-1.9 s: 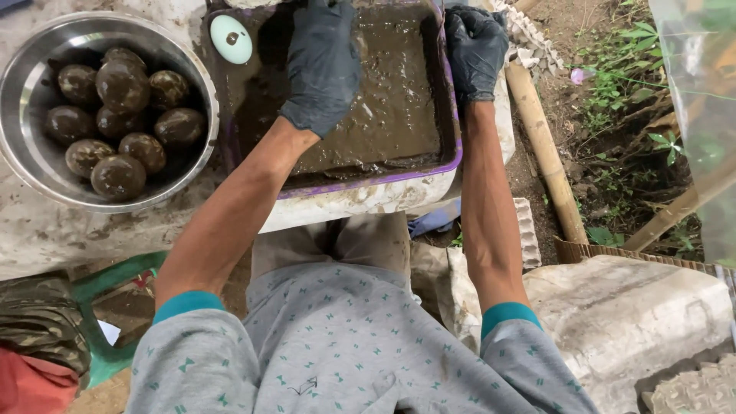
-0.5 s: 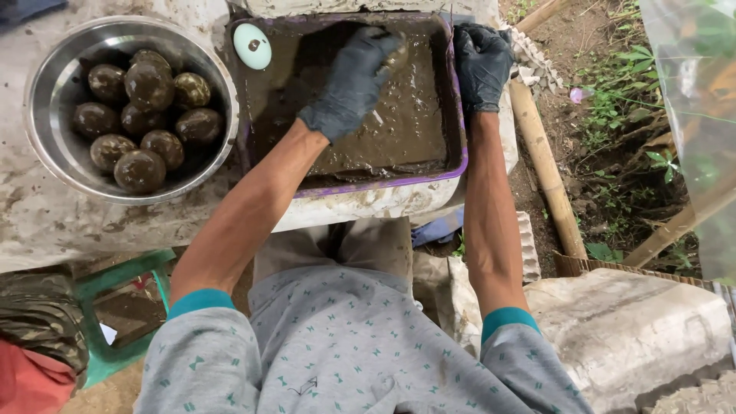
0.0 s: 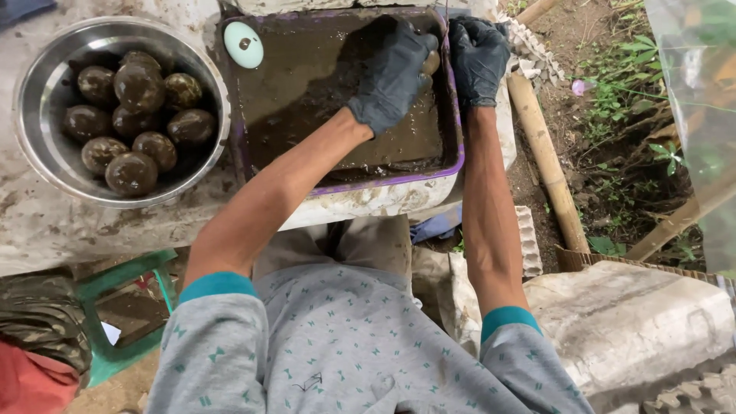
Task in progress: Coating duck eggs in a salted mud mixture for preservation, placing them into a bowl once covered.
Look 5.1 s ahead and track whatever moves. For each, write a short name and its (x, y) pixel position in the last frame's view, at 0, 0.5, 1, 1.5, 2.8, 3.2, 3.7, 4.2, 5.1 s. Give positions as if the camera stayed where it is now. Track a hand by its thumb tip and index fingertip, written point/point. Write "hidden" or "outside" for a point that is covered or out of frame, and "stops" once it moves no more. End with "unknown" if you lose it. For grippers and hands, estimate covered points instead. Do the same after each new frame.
mud-coated duck egg: (427, 62) (435, 113) (426, 150) (367, 162) hidden (345, 124) (188, 105) (328, 111) (345, 121)
left hand: (427, 48)/(434, 53) (430, 118)/(451, 86) (426, 154)/(458, 137) (357, 169)/(361, 154) (378, 122)/(387, 115) (347, 140)/(351, 112) (204, 113)/(195, 85) (338, 127)/(340, 83) (344, 103)/(351, 87)

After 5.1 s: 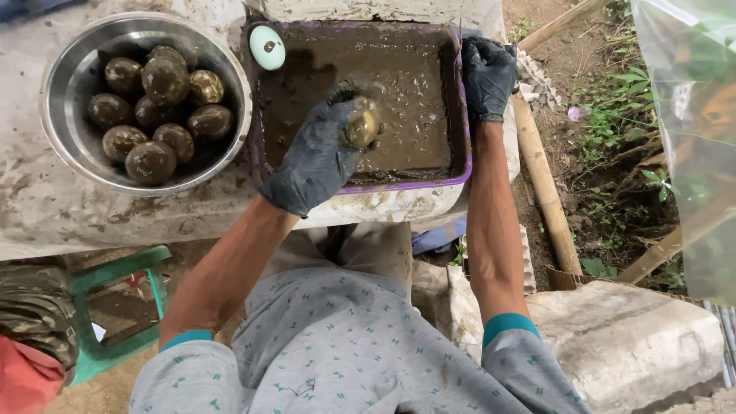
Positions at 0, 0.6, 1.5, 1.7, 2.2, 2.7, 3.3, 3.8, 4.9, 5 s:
mud-coated duck egg: (360, 124) (364, 121) (364, 126) (361, 116) (354, 116) (338, 126) (412, 63) (445, 119) (414, 162) (399, 154)
left hand: (362, 106)/(368, 93) (382, 138)/(374, 97) (362, 112)/(371, 94) (357, 110)/(369, 95) (354, 114)/(361, 73) (342, 141)/(348, 105) (412, 62)/(416, 69) (448, 112)/(452, 105) (415, 159)/(424, 166) (406, 145)/(395, 161)

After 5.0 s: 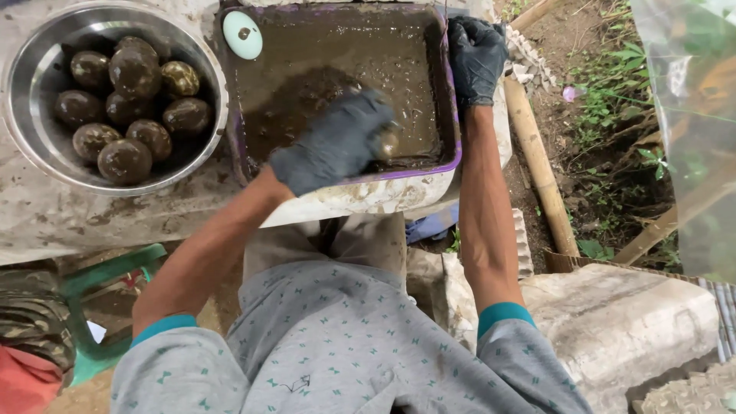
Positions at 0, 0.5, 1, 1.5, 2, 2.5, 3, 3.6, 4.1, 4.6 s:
mud-coated duck egg: (384, 141) (317, 102) (345, 100) (365, 91) (345, 63) (370, 83) (367, 74) (365, 70) stops
left hand: (391, 132)/(381, 149) (303, 105)/(329, 76) (353, 123)/(370, 106) (377, 100)/(376, 61) (344, 55)/(347, 15) (389, 93)/(396, 64) (355, 94)/(386, 57) (367, 108)/(404, 90) (285, 92)/(300, 62) (149, 52)/(172, 46)

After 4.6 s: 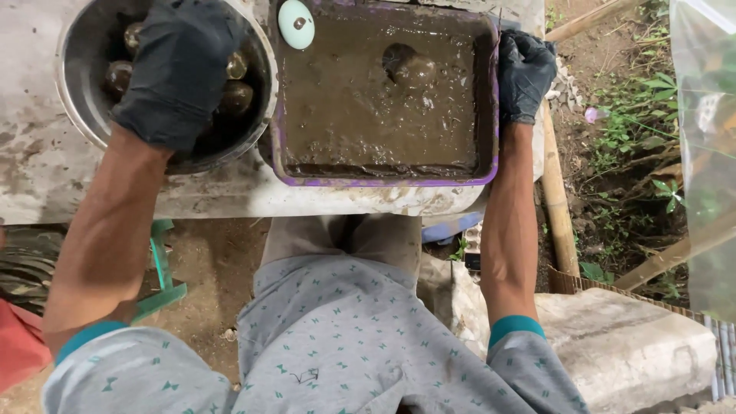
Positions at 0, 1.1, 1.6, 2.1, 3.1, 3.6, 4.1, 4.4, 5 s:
left hand: (201, 30)/(224, 26) (283, 85)/(300, 83) (232, 65)/(250, 56) (191, 33)/(204, 27) (196, 134)/(232, 122) (200, 127)/(202, 108) (324, 95)/(328, 97) (302, 94)/(315, 98) (153, 45)/(166, 33)

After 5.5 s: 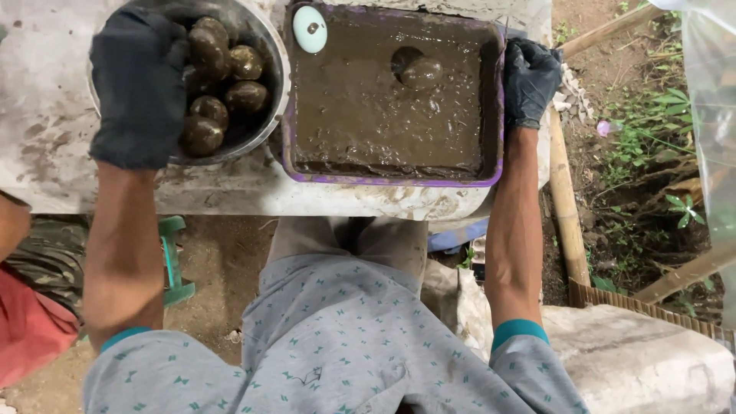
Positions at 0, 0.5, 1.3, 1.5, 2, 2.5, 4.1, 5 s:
mud-coated duck egg: (421, 72) (421, 72) hidden hidden hidden (433, 56) (412, 70) (436, 67)
left hand: (181, 42)/(175, 35) (341, 116)/(342, 118) (404, 83)/(446, 68) (422, 64)/(423, 82) (447, 51)/(433, 77) (448, 85)/(447, 49) (389, 39)/(409, 10) (449, 45)/(438, 77)

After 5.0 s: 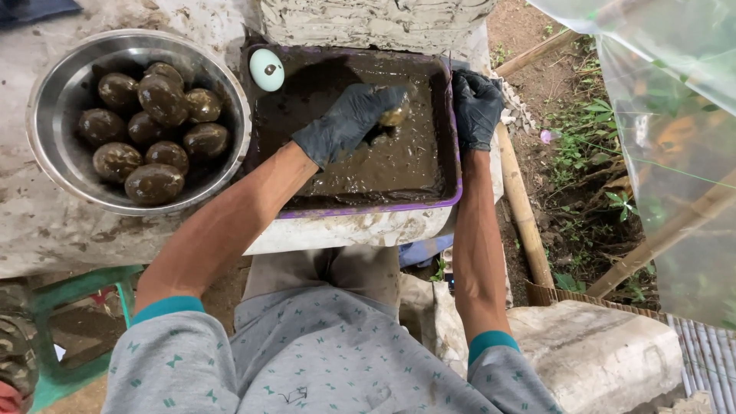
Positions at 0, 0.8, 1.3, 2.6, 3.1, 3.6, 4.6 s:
mud-coated duck egg: (392, 109) (205, 129) (175, 136) (168, 129) stops
pale blue duck egg: (267, 70) (267, 70) (267, 70) hidden (353, 119) (374, 103) (357, 94)
left hand: (402, 91)/(395, 118) (224, 138)/(200, 97) (175, 104)/(162, 90) (322, 86)/(317, 93) (360, 81)/(357, 115) (389, 90)/(387, 94) (385, 113)/(375, 79)

